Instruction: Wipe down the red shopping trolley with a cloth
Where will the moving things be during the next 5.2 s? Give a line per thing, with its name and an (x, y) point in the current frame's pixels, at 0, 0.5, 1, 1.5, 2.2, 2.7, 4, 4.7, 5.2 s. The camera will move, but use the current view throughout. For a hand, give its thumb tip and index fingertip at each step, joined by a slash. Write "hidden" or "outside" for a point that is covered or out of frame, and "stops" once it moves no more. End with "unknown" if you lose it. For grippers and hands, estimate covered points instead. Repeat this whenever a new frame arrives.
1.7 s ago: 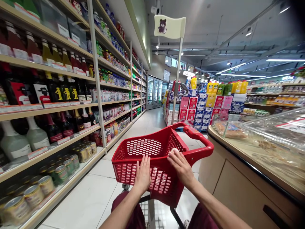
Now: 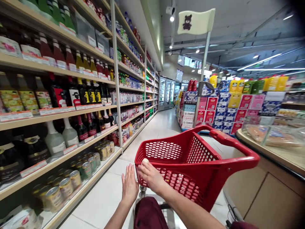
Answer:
left hand: (133, 182)/(134, 166) (169, 175)/(172, 159) (175, 175)/(177, 158) (176, 179)/(177, 160) (177, 179)/(177, 160) (177, 179)/(177, 161) (174, 181)/(174, 162) (173, 179)/(174, 161) (172, 179)/(174, 160)
right hand: (143, 177)/(139, 173) (198, 162)/(191, 155) (238, 162)/(225, 152) (226, 157)/(214, 148) (229, 158)/(219, 148) (212, 164)/(200, 155) (206, 166)/(195, 155) (210, 167)/(196, 156) (239, 160)/(227, 147)

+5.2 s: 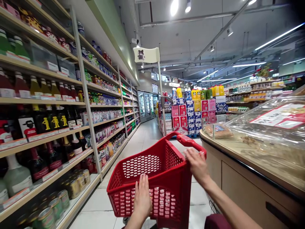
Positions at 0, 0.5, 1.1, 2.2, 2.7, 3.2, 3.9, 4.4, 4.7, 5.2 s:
red shopping trolley: (152, 178) (153, 177) (160, 176) (160, 175) (162, 176) (158, 172) (152, 168) (155, 167) (158, 167) (166, 167)
cream patterned cloth: hidden (187, 153) hidden hidden hidden hidden (150, 169) (156, 170) (162, 175) (172, 183)
left hand: (145, 198)/(146, 176) (148, 197)/(147, 176) (155, 198)/(157, 176) (128, 210)/(129, 187) (115, 224)/(117, 199) (112, 211)/(115, 189) (121, 206)/(124, 185) (141, 210)/(142, 187) (148, 203)/(148, 184) (161, 203)/(161, 182)
right hand: (191, 161)/(183, 152) (190, 163)/(181, 154) (180, 168)/(170, 160) (158, 181)/(149, 173) (140, 187)/(132, 180) (130, 202)/(123, 198) (153, 184)/(146, 179) (160, 181)/(151, 173) (170, 184)/(161, 176) (177, 191)/(169, 181)

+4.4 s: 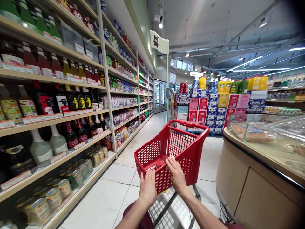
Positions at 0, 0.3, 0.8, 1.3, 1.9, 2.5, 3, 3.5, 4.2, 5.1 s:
red shopping trolley: (171, 156) (173, 157) (182, 158) (181, 158) (179, 158) (181, 158) (182, 159) (182, 159) (182, 158) (184, 159)
cream patterned cloth: (172, 160) (177, 165) (188, 175) (182, 173) (204, 176) (193, 178) (209, 179) (190, 177) (174, 171) (193, 194)
left hand: (154, 191)/(155, 171) (161, 187)/(161, 170) (173, 190)/(175, 172) (169, 189)/(172, 171) (169, 188)/(172, 172) (167, 188)/(173, 171) (168, 188)/(174, 171) (169, 189)/(171, 170) (160, 188)/(163, 170) (175, 189)/(180, 172)
right hand: (174, 170)/(165, 161) (185, 176)/(176, 166) (192, 184)/(185, 173) (188, 183)/(180, 173) (201, 182)/(195, 169) (201, 183)/(193, 171) (206, 185)/(198, 172) (195, 184)/(187, 171) (176, 187)/(168, 181) (197, 199)/(188, 191)

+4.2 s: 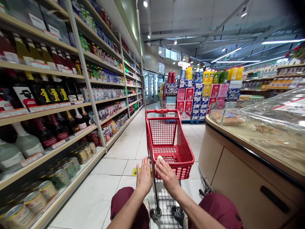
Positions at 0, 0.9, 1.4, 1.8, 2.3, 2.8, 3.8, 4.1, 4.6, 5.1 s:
cream patterned cloth: (160, 160) (177, 177) (194, 165) (196, 162) (190, 171) (180, 176) (161, 178) (169, 163) (169, 163) (173, 163)
left hand: (147, 177)/(149, 160) (160, 176)/(165, 160) (169, 180)/(174, 163) (172, 179)/(177, 162) (167, 179)/(171, 162) (160, 177)/(164, 161) (146, 179)/(149, 162) (151, 176)/(154, 159) (157, 173)/(161, 159) (157, 174)/(161, 160)
right hand: (161, 174)/(154, 169) (180, 182)/(172, 176) (197, 181)/(189, 171) (198, 178)/(192, 166) (195, 183)/(187, 171) (183, 184)/(174, 175) (162, 183)/(154, 179) (173, 178)/(165, 170) (174, 165)/(166, 157) (176, 166)/(169, 157)

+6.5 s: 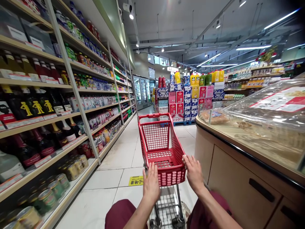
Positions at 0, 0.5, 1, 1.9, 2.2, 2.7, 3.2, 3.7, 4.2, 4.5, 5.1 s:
cream patterned cloth: hidden (173, 166) (172, 164) (186, 161) hidden hidden hidden hidden hidden hidden (188, 185)
left hand: (153, 182)/(156, 165) (154, 183)/(156, 165) (154, 183)/(156, 165) (161, 188)/(164, 169) (159, 186)/(159, 168) (149, 186)/(151, 168) (146, 188)/(148, 169) (142, 186)/(141, 168) (149, 185)/(148, 166) (152, 184)/(152, 166) (161, 188)/(163, 168)
right hand: (184, 168)/(176, 159) (178, 173)/(170, 164) (180, 173)/(171, 165) (183, 171)/(177, 161) (181, 171)/(174, 162) (177, 172)/(170, 161) (161, 174)/(153, 166) (161, 172)/(152, 165) (171, 171)/(164, 163) (174, 172)/(167, 163) (192, 188)/(185, 176)

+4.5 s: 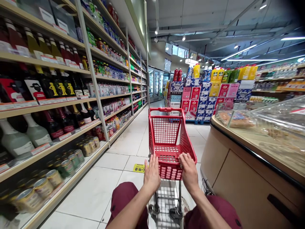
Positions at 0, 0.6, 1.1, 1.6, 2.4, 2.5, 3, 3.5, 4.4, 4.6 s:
cream patterned cloth: hidden (193, 182) (201, 169) (196, 168) (176, 184) (171, 179) (165, 173) (166, 176) (166, 199) (168, 194)
left hand: (156, 174)/(158, 157) (164, 179)/(169, 161) (162, 176)/(165, 160) (164, 177)/(167, 160) (166, 167)/(169, 168) (163, 163)/(165, 162) (160, 155)/(161, 154) (158, 152)/(159, 151) (166, 185)/(167, 183) (167, 179)/(169, 178)
right hand: (180, 167)/(174, 157) (197, 186)/(190, 174) (201, 181)/(202, 168) (188, 170)/(194, 161) (181, 181)/(175, 176) (179, 179)/(173, 172) (173, 181)/(171, 175) (185, 174)/(179, 174) (177, 188)/(172, 180) (175, 186)/(173, 169)

